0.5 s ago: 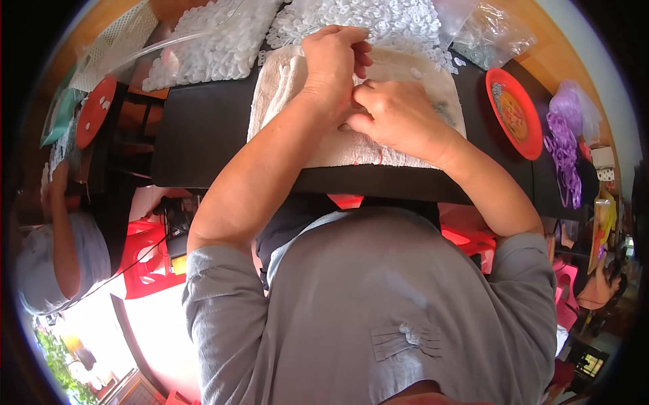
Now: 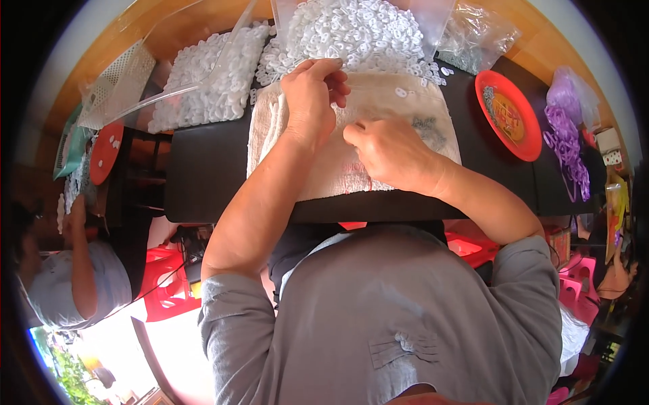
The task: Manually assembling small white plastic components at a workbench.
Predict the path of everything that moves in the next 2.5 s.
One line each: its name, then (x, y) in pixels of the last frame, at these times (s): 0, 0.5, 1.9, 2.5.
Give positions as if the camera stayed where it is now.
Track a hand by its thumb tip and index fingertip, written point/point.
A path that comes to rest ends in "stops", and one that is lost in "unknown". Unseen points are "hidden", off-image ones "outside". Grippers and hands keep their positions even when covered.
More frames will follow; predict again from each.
small white plastic component: (349, 144) (362, 135) (384, 83) (383, 78)
left hand: (335, 65)/(338, 68) (350, 69)/(350, 72) (376, 83)/(372, 87) (376, 82)/(373, 84)
right hand: (364, 149)/(364, 144) (378, 131)/(377, 126) (395, 83)/(391, 81) (395, 79)/(390, 84)

